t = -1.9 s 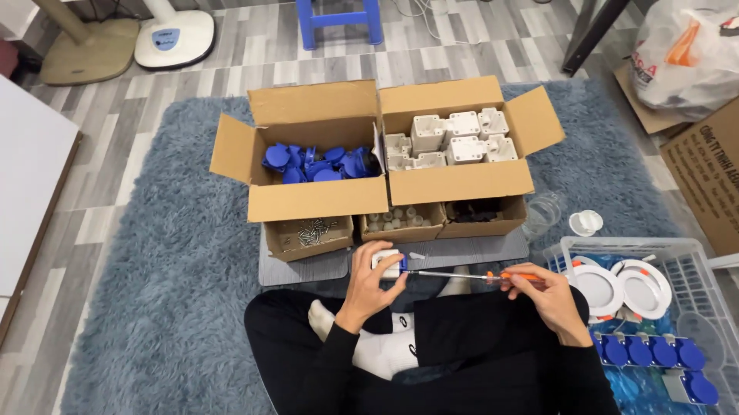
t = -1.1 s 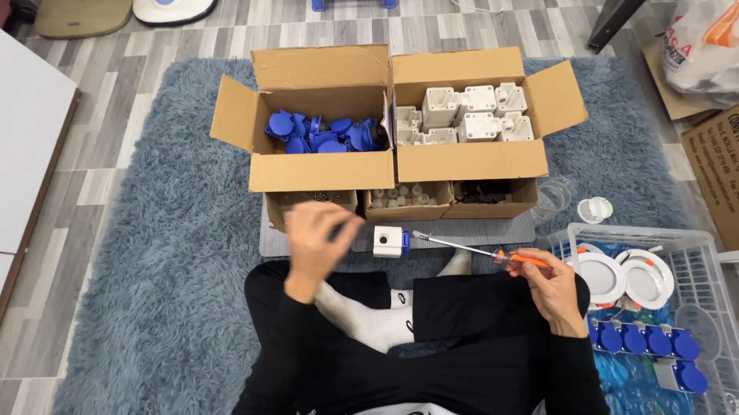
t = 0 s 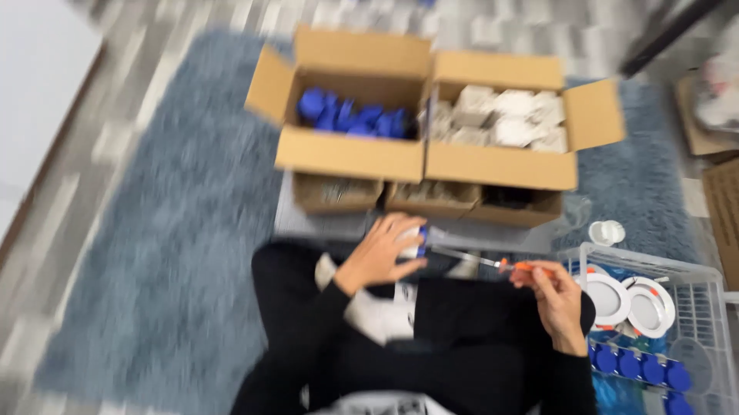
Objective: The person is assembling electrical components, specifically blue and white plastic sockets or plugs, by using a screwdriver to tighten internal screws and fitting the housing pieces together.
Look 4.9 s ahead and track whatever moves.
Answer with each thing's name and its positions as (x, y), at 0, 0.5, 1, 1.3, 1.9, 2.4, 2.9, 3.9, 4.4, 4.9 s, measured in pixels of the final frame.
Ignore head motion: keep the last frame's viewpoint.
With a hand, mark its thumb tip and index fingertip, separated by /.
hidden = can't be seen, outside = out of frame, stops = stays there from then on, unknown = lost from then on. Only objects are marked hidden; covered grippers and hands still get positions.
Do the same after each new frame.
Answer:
orange-handled screwdriver: (494, 264) (491, 268) (491, 271) (489, 272) (484, 266) (485, 266) (483, 267) (486, 268) (481, 278) (478, 270)
white plastic socket housing: (406, 241) (403, 247) (403, 246) (403, 242) (407, 239) (408, 240) (409, 239) (425, 238) (415, 240) (403, 235)
blue lidded socket with black core: (423, 240) (418, 242) (417, 240) (417, 236) (424, 235) (424, 239) (425, 236) (441, 239) (430, 241) (418, 232)
left hand: (422, 262)/(421, 242) (420, 256)/(420, 242) (421, 254)/(419, 244) (419, 252)/(418, 241) (423, 247)/(422, 240) (424, 247)/(422, 244) (425, 246)/(422, 243) (424, 249)/(421, 242) (416, 262)/(419, 248) (411, 254)/(413, 241)
right hand: (539, 272)/(531, 264) (534, 270)/(524, 264) (537, 270)/(528, 266) (527, 273)/(521, 269) (521, 263)/(515, 252) (521, 259)/(513, 255) (528, 260)/(515, 259) (522, 267)/(519, 261) (515, 276)/(514, 269) (504, 279)/(510, 263)

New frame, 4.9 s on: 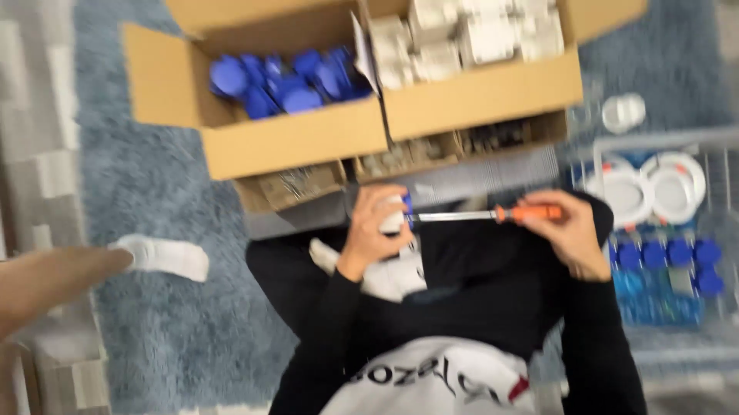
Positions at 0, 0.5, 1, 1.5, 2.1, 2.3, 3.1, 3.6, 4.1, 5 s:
orange-handled screwdriver: (490, 214) (493, 215) (501, 222) (510, 221) (521, 219) (524, 215) (512, 210) (500, 211) (498, 208) (492, 206)
left hand: (409, 223)/(408, 210) (407, 225)/(409, 212) (414, 227)/(417, 217) (367, 205)/(373, 190) (320, 175)/(320, 153) (353, 200)/(357, 184) (417, 215)/(415, 199) (411, 213)/(410, 206) (411, 215)/(412, 206) (408, 218)/(413, 209)
right hand: (520, 221)/(525, 199) (529, 226)/(527, 202) (540, 223)/(532, 215) (550, 226)/(542, 218) (565, 223)/(557, 214) (567, 221)/(565, 209) (569, 207)/(565, 203) (552, 207)/(546, 201) (547, 203)/(538, 199) (535, 215)/(529, 208)

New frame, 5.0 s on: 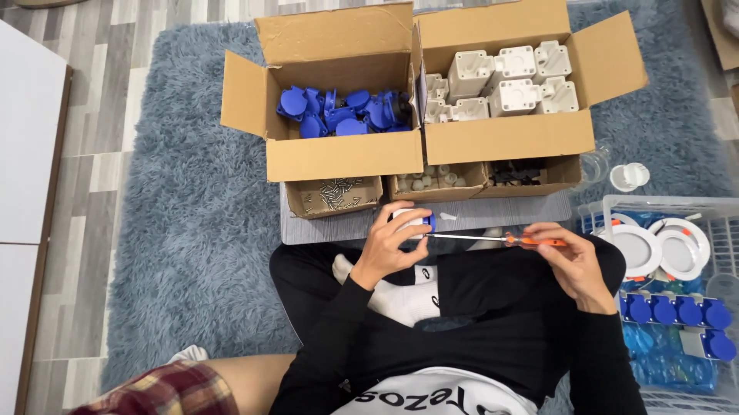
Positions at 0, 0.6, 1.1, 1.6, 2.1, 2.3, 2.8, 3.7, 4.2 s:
orange-handled screwdriver: (500, 239) (499, 239) (499, 237) (502, 236) (501, 236) (501, 238) (509, 239) (532, 246) (533, 238)
left hand: (423, 239)/(429, 229) (425, 238)/(430, 231) (423, 238)/(427, 231) (422, 238)/(427, 232) (422, 237)/(428, 231) (423, 237)/(427, 231) (427, 237)/(426, 233) (438, 234)/(437, 230) (372, 190)/(365, 197)
right hand: (540, 250)/(535, 243) (528, 241)/(521, 229) (530, 245)/(530, 226) (537, 247)/(535, 230) (535, 248)/(533, 226) (540, 230)/(525, 230) (547, 245)/(541, 237) (576, 256)/(571, 249) (571, 254)/(569, 241)

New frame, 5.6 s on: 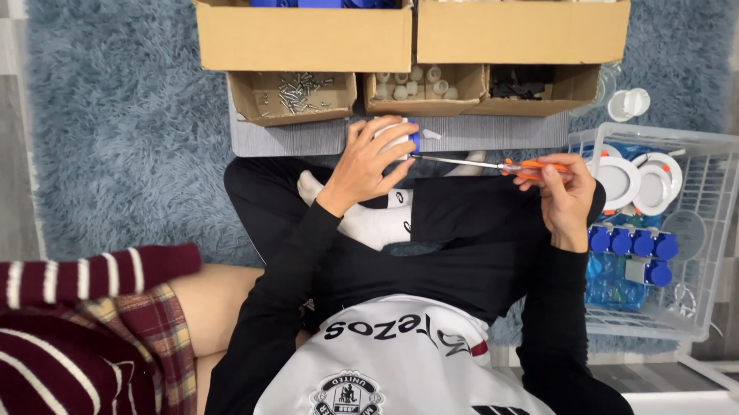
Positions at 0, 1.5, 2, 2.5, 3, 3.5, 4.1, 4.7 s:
orange-handled screwdriver: (498, 166) (490, 169) (492, 172) (502, 173) (482, 191) (419, 175) (398, 198) (393, 225)
blue lidded socket with black core: (413, 137) (415, 137) (415, 135) (415, 139) (413, 137) (413, 127) (398, 135) (385, 133)
left hand: (414, 158)/(419, 146) (406, 157)/(415, 149) (408, 154)/(415, 147) (416, 150)/(416, 147) (354, 113)/(354, 116) (411, 159)/(421, 122) (398, 161)/(415, 130) (391, 161)/(398, 128)
right hand: (553, 165)/(545, 158) (533, 151)/(513, 149) (531, 155)/(514, 157) (534, 164)/(527, 158) (525, 185)/(513, 181) (422, 189)/(425, 176) (393, 220)/(398, 202) (429, 191)/(424, 181)

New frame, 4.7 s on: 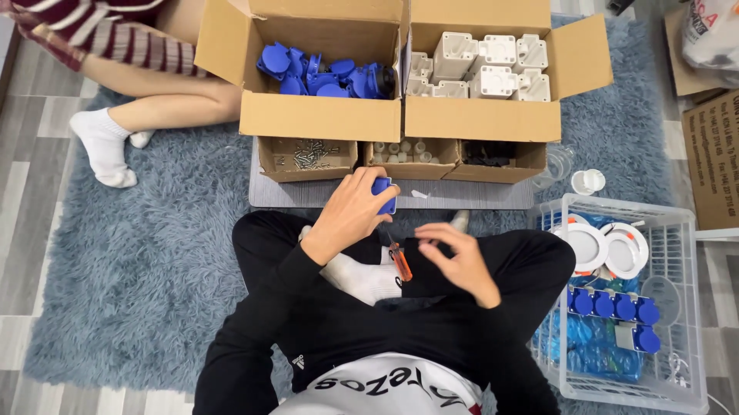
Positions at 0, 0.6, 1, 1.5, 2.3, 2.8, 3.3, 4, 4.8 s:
orange-handled screwdriver: (393, 244) (393, 244) (393, 244) (393, 244) (406, 245) (449, 254) (441, 251) (440, 252) (436, 257)
blue lidded socket with black core: (385, 194) (392, 239) (382, 237) (357, 239) (338, 220) (343, 218) (361, 226) (360, 225) (354, 218)
left hand: (389, 218)/(395, 191) (409, 265)/(400, 238) (399, 255)/(383, 237) (367, 253)/(346, 231) (315, 219)/(335, 201) (358, 233)/(345, 201) (377, 233)/(375, 210) (379, 232)/(374, 217) (372, 222)/(367, 206)
right hand: (421, 245)/(416, 236) (414, 229)/(405, 219) (444, 219)/(436, 220) (513, 162)/(513, 155) (416, 258)/(415, 247) (467, 277)/(470, 257) (467, 269)/(471, 256) (460, 263)/(464, 247) (449, 272)/(453, 252)

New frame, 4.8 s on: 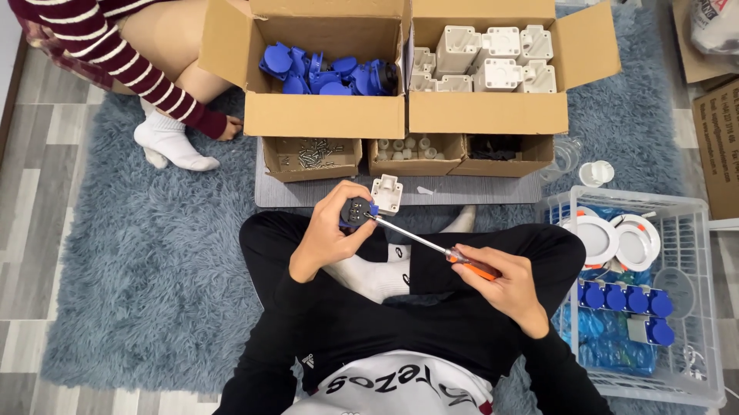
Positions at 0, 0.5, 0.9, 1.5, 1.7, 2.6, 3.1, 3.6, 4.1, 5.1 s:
orange-handled screwdriver: (441, 250) (444, 248) (438, 251) (439, 254) (440, 253) (421, 266) (410, 250) (390, 246) stops
blue lidded socket with black core: (358, 213) (364, 217) (362, 215) (360, 213) (363, 215) (356, 225) (336, 230) (380, 262) (398, 271) (398, 281)
left hand: (376, 218)/(371, 202) (379, 225)/(378, 210) (376, 221)/(377, 207) (378, 220)/(374, 204) (379, 226)/(376, 209) (367, 232)/(369, 217) (359, 245)/(346, 213) (380, 251)/(394, 254) (389, 255)/(411, 252) (387, 259)/(407, 278)
right hand: (454, 267)/(458, 247) (463, 258)/(463, 241) (448, 267)/(449, 247) (452, 269)/(453, 250) (454, 268)/(452, 250) (440, 276)/(429, 271) (422, 265)/(417, 251) (397, 271)/(397, 259) (396, 284)/(397, 250) (420, 275)/(409, 270)

